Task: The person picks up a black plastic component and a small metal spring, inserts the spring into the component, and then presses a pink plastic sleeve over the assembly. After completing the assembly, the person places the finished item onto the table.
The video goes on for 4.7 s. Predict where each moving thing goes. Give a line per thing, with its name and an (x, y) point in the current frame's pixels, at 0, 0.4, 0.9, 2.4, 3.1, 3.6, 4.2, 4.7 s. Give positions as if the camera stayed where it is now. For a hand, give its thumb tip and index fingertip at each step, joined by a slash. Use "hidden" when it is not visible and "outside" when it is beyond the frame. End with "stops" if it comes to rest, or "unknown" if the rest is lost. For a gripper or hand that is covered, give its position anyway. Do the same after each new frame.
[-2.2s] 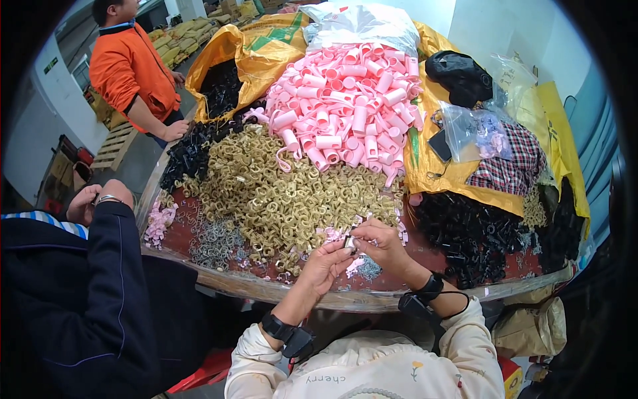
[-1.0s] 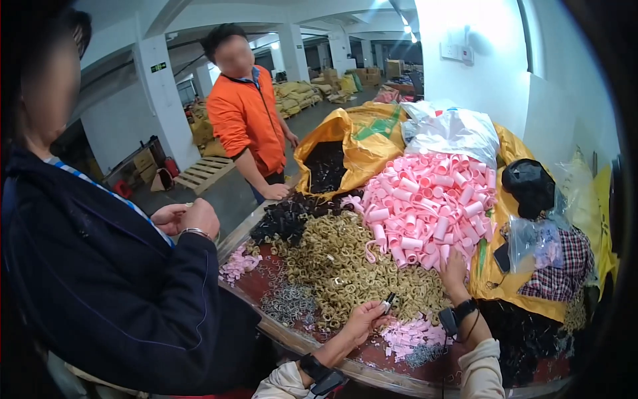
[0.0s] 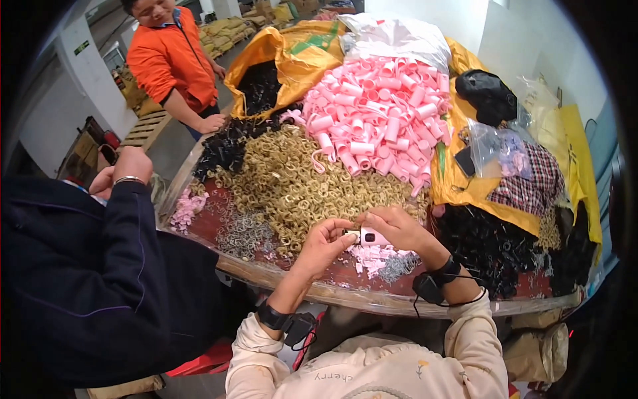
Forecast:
black plastic component with tan ring: (353, 236) (355, 242) (361, 243) (393, 251) hidden hidden hidden hidden
pink plastic sleeve: (374, 236) (374, 242) (375, 245) (408, 263) (445, 287) (450, 312) (483, 386) hidden
left hand: (353, 234)/(355, 225) (356, 244)/(358, 235) (355, 240)/(358, 234) (399, 266)/(393, 230) (433, 283)/(436, 257) (460, 296)/(468, 261) (445, 243)/(450, 230) (423, 233)/(420, 233)
right hand: (369, 217)/(363, 220) (370, 220)/(365, 222) (373, 224)/(369, 224) (403, 291)/(396, 240) (433, 302)/(438, 274) (437, 323)/(445, 298) (480, 382)/(487, 379) (457, 302)/(460, 295)

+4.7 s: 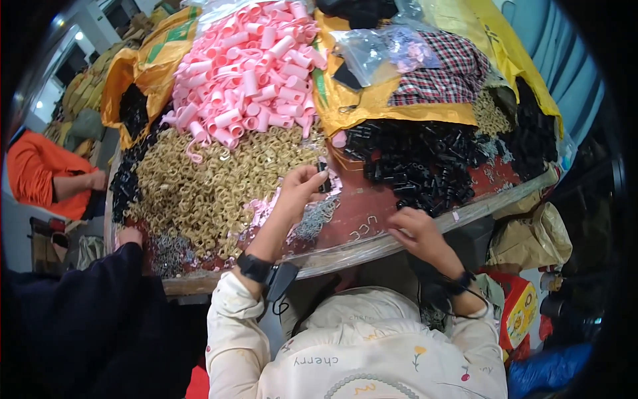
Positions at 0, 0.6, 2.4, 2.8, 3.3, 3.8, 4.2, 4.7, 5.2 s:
black plastic component: (323, 177) (276, 210) (289, 213) (294, 217) (299, 225) (285, 222) (283, 226) (257, 219) (257, 219)
left hand: (322, 171)/(321, 173) (287, 212)/(286, 211) (290, 210)/(295, 200) (286, 220)/(297, 211) (298, 229)/(307, 221) (279, 227)/(287, 221) (276, 231)/(284, 224) (251, 226)/(258, 221) (250, 227)/(256, 224)
right hand: (397, 230)/(397, 222) (344, 196)/(346, 194) (304, 214)/(305, 215) (305, 222)/(304, 220) (306, 229)/(308, 227) (296, 230)/(288, 223) (299, 241)/(288, 234) (302, 242)/(292, 233) (295, 227)/(293, 221)

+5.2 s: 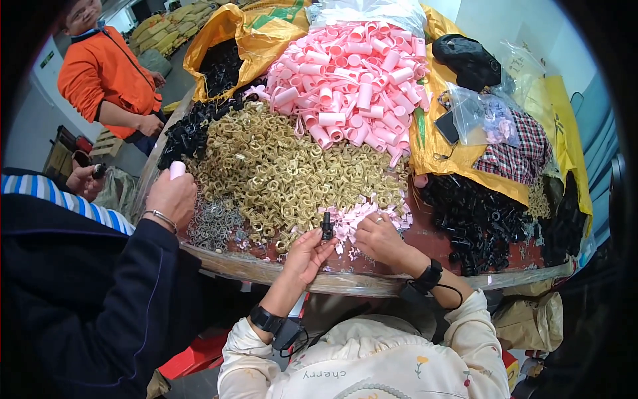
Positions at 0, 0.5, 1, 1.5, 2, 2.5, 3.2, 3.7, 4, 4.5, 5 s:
black plastic component: (327, 226) (327, 225) (325, 225) (342, 225) (361, 223) (353, 222) (364, 232) (368, 233) (342, 222) (344, 221) (359, 224)
tan plastic ring: hidden hidden hidden hidden hidden hidden hidden hidden hidden (378, 200) (374, 222)
left hand: (318, 232)/(324, 230) (318, 230)/(324, 229) (316, 231)/(321, 231) (333, 230)/(338, 229) (351, 229)/(358, 224) (344, 230)/(352, 221) (354, 240)/(363, 235) (358, 244)/(364, 239) (340, 231)/(344, 227) (340, 228)/(343, 225) (355, 233)/(359, 225)
right hand: (359, 246)/(359, 240) (352, 234)/(354, 229) (358, 227)/(363, 223) (382, 219)/(383, 218) (370, 221)/(370, 220) (369, 227)/(368, 230) (373, 243)/(374, 240) (372, 246)/(376, 241) (384, 221)/(386, 216) (381, 208)/(381, 203) (376, 221)/(371, 218)

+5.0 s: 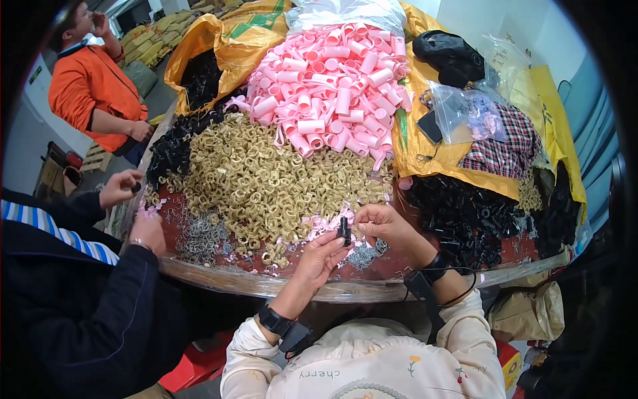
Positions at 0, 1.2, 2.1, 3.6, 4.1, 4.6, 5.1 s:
black plastic component: (344, 231) (343, 232) (337, 203) (357, 233) (353, 214) (362, 218) (354, 221)
tan plastic ring: (358, 228) (346, 242) (335, 209) (355, 232) (348, 219) (355, 222) (348, 225)
left hand: (340, 240)/(343, 231) (337, 245)/(341, 237) (334, 215)/(331, 211) (358, 235)/(359, 232) (346, 220)/(347, 217) (352, 223)/(355, 217) (346, 227)/(349, 219)
right hand: (360, 227)/(354, 225) (349, 238)/(353, 240) (366, 241)/(371, 234) (383, 221)/(386, 212) (403, 184)/(407, 174) (404, 195)/(406, 189) (416, 204)/(416, 192)

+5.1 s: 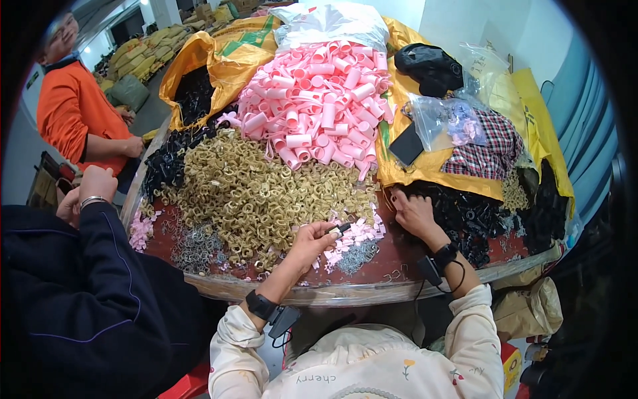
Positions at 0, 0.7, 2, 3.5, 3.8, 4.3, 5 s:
black plastic component: (342, 228) (361, 239) (377, 265) hidden hidden hidden hidden
pink plastic sleeve: (395, 199) (387, 236) (387, 269) hidden hidden hidden hidden
tan plastic ring: (336, 232) (351, 241) hidden hidden hidden hidden hidden
black plastic component: hidden hidden hidden (345, 214) (315, 237) (329, 255) (358, 265)
left hand: (335, 234)/(337, 227) (348, 239)/(352, 231) (369, 259)/(371, 245) (338, 213)/(339, 209) (306, 234)/(316, 232) (321, 258)/(328, 254) (349, 268)/(356, 263)
right hand: (401, 210)/(401, 199) (401, 239)/(395, 227) (381, 287)/(362, 254) (386, 257)/(385, 252) (376, 249)/(378, 250) (362, 270)/(365, 268) (362, 274)/(364, 269)

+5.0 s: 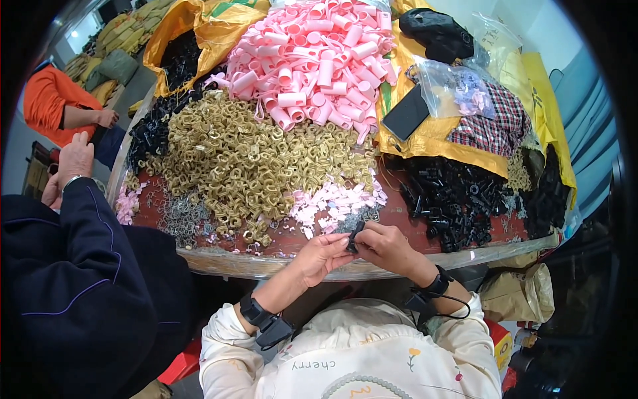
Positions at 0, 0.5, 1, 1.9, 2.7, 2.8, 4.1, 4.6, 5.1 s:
black plastic component: (355, 236) (353, 247) (342, 231) (348, 212) (338, 211) (339, 209) (349, 223) stops
left hand: (345, 240)/(353, 234) (347, 250)/(354, 243) (332, 236)/(339, 229) (337, 219)/(345, 213) (331, 218)/(339, 211) (331, 218)/(338, 211) (336, 230)/(344, 223) (335, 234)/(344, 225) (337, 235)/(344, 230)
right hand: (359, 247)/(362, 241) (357, 253)/(360, 250) (384, 230)/(386, 223) (367, 216)/(363, 204) (372, 215)/(376, 216) (375, 213)/(379, 214) (361, 225)/(364, 224) (358, 234)/(362, 230) (355, 239)/(360, 235)

